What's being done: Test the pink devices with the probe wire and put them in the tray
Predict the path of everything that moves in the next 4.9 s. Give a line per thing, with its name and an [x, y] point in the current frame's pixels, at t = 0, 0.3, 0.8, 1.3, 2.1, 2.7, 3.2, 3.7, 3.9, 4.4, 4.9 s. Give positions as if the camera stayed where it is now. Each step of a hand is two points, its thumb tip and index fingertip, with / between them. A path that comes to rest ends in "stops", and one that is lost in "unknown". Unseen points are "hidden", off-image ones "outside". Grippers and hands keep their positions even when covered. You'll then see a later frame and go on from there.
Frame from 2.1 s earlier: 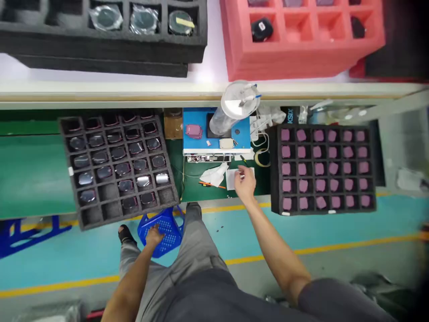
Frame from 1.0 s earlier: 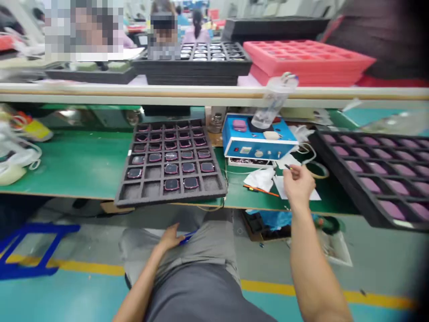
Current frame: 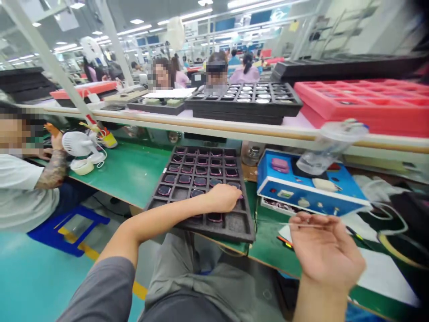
probe wire: [315, 226] [280, 199] [273, 191] [254, 179] [260, 184] [261, 185] [260, 185] [264, 183] stops
pink smartwatch device: [239, 194] [231, 184] [236, 184] [234, 184] [238, 184] stops
left hand: [237, 201]/[239, 202] [230, 185]/[234, 183] [241, 185]/[235, 179] [239, 187]/[232, 182] [241, 183]/[241, 177] stops
right hand: [337, 224]/[330, 221] [289, 196]/[275, 198] [295, 192]/[286, 195] [254, 182]/[251, 180] [257, 183]/[251, 180] [258, 183]/[251, 180] [256, 184]/[251, 180] [257, 180]/[252, 176] stops

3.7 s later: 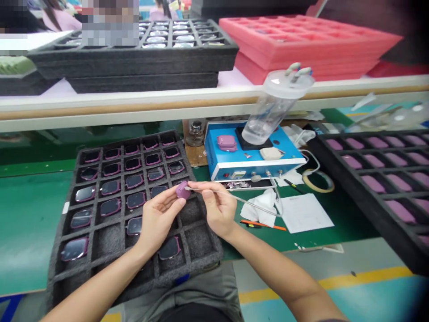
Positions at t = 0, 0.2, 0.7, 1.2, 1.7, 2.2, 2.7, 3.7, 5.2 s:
probe wire: [213, 192] [214, 191] [216, 191] [216, 192] [215, 192] [214, 192] [215, 192] [231, 189] [213, 194]
pink smartwatch device: [183, 191] [183, 190] [183, 189] [183, 190] [184, 191] [184, 191] [184, 191] [200, 243] [200, 243]
right hand: [205, 191]/[196, 188] [205, 190]/[196, 187] [206, 189]/[195, 187] [206, 190]/[196, 187] [205, 192]/[196, 188] [205, 192]/[197, 188] [205, 191]/[196, 187] [226, 186]/[214, 180] [205, 192]/[198, 187]

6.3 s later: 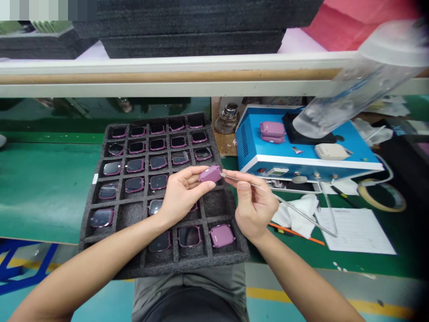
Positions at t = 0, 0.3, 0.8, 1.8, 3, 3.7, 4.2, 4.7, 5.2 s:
probe wire: [251, 185] [250, 185] [252, 184] [252, 181] [251, 181] [272, 183] [266, 185] [259, 185] [248, 185]
pink smartwatch device: [210, 174] [210, 175] [210, 173] [210, 171] [210, 171] [220, 205] stops
pink smartwatch device: [203, 154] [203, 154] [203, 154] [203, 154] [203, 154] [203, 154] [208, 156] [213, 173] [214, 179]
left hand: [219, 185]/[212, 169] [219, 186]/[212, 170] [220, 184]/[212, 168] [220, 182]/[211, 166] [220, 182]/[210, 166] [220, 200]/[220, 198] [207, 158]/[208, 149] [213, 178]/[209, 161] [216, 186]/[219, 170]
right hand: [241, 182]/[232, 175] [240, 182]/[232, 175] [238, 180]/[230, 175] [238, 178]/[230, 172] [238, 177]/[229, 172] [265, 176]/[252, 170] [255, 179]/[242, 172] [243, 180]/[233, 173] [237, 181]/[228, 175]

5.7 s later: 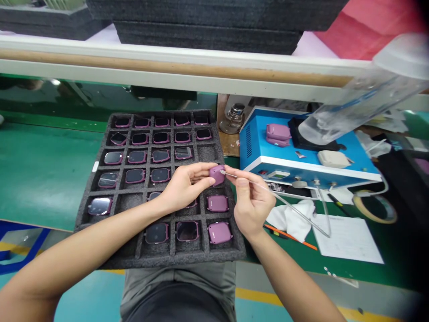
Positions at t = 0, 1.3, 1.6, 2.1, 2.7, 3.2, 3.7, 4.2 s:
probe wire: [251, 182] [253, 180] [253, 179] [253, 180] [254, 180] [266, 181] [262, 179] [246, 182]
pink smartwatch device: [204, 134] [204, 134] [204, 134] [204, 134] [204, 134] [204, 134] [208, 130] [204, 156]
left hand: [219, 181]/[223, 167] [224, 180]/[220, 163] [223, 180]/[220, 164] [224, 180]/[221, 164] [224, 180]/[221, 164] [209, 173]/[220, 168] [205, 133]/[208, 131] [208, 158]/[203, 147]
right hand: [240, 178]/[232, 172] [240, 175]/[231, 170] [239, 176]/[231, 170] [240, 175]/[230, 169] [240, 175]/[230, 169] [252, 177]/[242, 170] [251, 174]/[241, 169] [231, 176]/[222, 174]

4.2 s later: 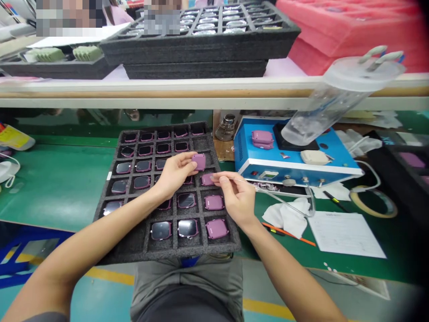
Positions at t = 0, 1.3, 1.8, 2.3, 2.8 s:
pink smartwatch device: [199, 162] [210, 171] [210, 171] [213, 170] [209, 172]
left hand: [202, 163]/[199, 155] [216, 180]/[213, 169] stops
right hand: [222, 177]/[215, 177] [231, 177]/[224, 171] stops

